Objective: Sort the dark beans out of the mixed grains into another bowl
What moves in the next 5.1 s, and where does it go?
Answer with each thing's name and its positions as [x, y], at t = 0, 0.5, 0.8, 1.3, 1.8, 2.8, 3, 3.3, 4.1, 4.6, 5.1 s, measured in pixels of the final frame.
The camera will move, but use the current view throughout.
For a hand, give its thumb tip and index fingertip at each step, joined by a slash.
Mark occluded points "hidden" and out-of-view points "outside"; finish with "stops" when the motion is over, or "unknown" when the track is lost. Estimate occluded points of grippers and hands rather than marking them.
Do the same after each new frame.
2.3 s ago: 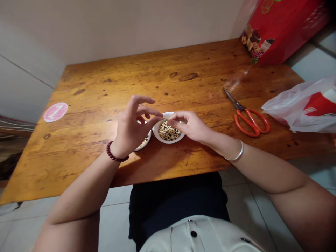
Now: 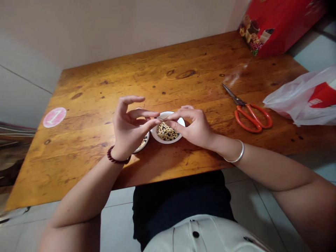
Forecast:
small bean: hidden hidden hidden hidden hidden [141, 134] [147, 130] [160, 123] [164, 124] stops
left hand: [164, 123]/[144, 103] [166, 129]/[152, 100] [161, 121]/[149, 99] [161, 122]/[154, 110] [135, 141]/[138, 134] [137, 136]/[137, 142] [143, 132]/[146, 133] [163, 130]/[161, 121] [166, 131]/[165, 121] stops

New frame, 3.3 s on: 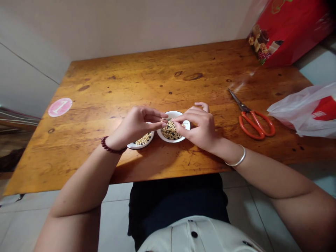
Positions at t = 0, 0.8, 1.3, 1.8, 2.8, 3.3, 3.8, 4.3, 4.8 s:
left hand: [170, 128]/[167, 119] [173, 129]/[172, 120] [172, 129]/[172, 119] [172, 128]/[173, 119] [169, 125]/[172, 122] [166, 125]/[171, 118] [164, 130]/[174, 118] [165, 129]/[173, 119] [168, 126]/[171, 122]
right hand: [175, 122]/[174, 125] [174, 122]/[174, 126] [174, 122]/[174, 126] [174, 123]/[174, 126] [175, 124]/[174, 128] [171, 126]/[173, 121] [171, 128]/[176, 120] [171, 126]/[174, 120] [174, 124]/[173, 123]

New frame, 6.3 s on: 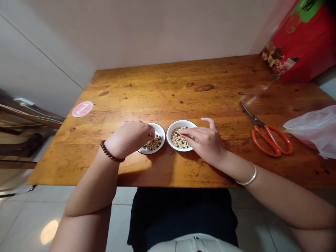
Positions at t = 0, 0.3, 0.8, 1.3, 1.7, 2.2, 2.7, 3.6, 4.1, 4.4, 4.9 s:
small bean: hidden hidden [177, 125] [185, 128] [185, 128] [184, 129] [186, 129] [184, 128] hidden hidden hidden
left hand: [149, 135]/[144, 141] [149, 131]/[147, 134] [175, 126]/[176, 126] [186, 130]/[184, 128] [186, 131]/[184, 128] [182, 130]/[182, 127] [184, 130]/[185, 130] [185, 131]/[177, 124] [181, 121]/[182, 123] [182, 121]/[182, 124] [183, 121]/[180, 127]
right hand: [182, 135]/[181, 135] [184, 135]/[179, 134] [183, 132]/[183, 133] [185, 131]/[185, 133] [186, 129]/[186, 132] [183, 131]/[183, 129] [180, 136]/[184, 127] [185, 127]/[183, 125] [192, 126]/[192, 127] [191, 127]/[192, 129] [191, 128]/[192, 131]

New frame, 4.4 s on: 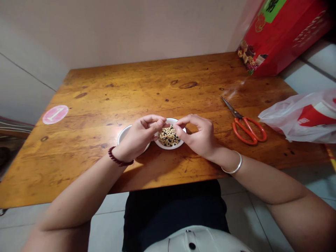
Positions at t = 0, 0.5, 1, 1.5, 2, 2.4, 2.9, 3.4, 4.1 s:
left hand: [164, 120]/[166, 123] [165, 120]/[164, 127] [166, 121]/[163, 128] [167, 122]/[166, 125] [167, 122]/[165, 123] [168, 122]/[165, 124] [168, 125]/[165, 123] [159, 124]/[158, 123] [138, 144]/[140, 142]
right hand: [175, 126]/[175, 128] [175, 127]/[176, 130] [174, 128]/[174, 131] [174, 127]/[175, 131] [175, 126]/[176, 130] [176, 126]/[177, 130] [174, 125]/[174, 127] [173, 124]/[168, 121] [170, 126]/[170, 127]

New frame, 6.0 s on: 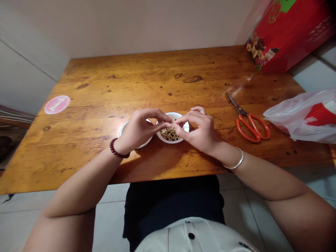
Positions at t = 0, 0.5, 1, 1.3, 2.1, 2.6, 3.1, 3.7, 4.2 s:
left hand: [172, 125]/[170, 123] [172, 125]/[171, 123] [169, 124]/[170, 121] [167, 120]/[168, 120] [171, 120]/[170, 117] [174, 122]/[170, 115] [170, 123]/[171, 121] [169, 119]/[168, 119] [166, 119]/[164, 119]
right hand: [174, 124]/[176, 128] [175, 124]/[176, 129] [172, 122]/[171, 124] [171, 122]/[170, 123] [175, 118]/[174, 121] [175, 120]/[176, 126] [173, 121]/[173, 125] [171, 120]/[169, 122] [171, 125]/[167, 116]

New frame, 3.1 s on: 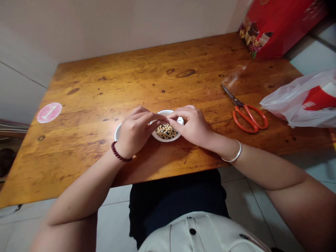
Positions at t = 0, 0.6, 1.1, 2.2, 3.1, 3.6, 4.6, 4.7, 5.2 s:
left hand: [163, 122]/[164, 120] [161, 119]/[161, 118] [158, 119]/[157, 118] [166, 121]/[156, 117] [167, 122]/[158, 115] [165, 122]/[162, 118] [158, 118]/[158, 119] [151, 120]/[151, 118] [137, 137]/[135, 138]
right hand: [166, 119]/[166, 123] [164, 119]/[162, 121] [164, 124]/[159, 115] [167, 118]/[167, 123] [168, 118]/[169, 122] [167, 118]/[167, 122] [164, 124]/[162, 124] [164, 122]/[162, 123] [167, 117]/[164, 115]

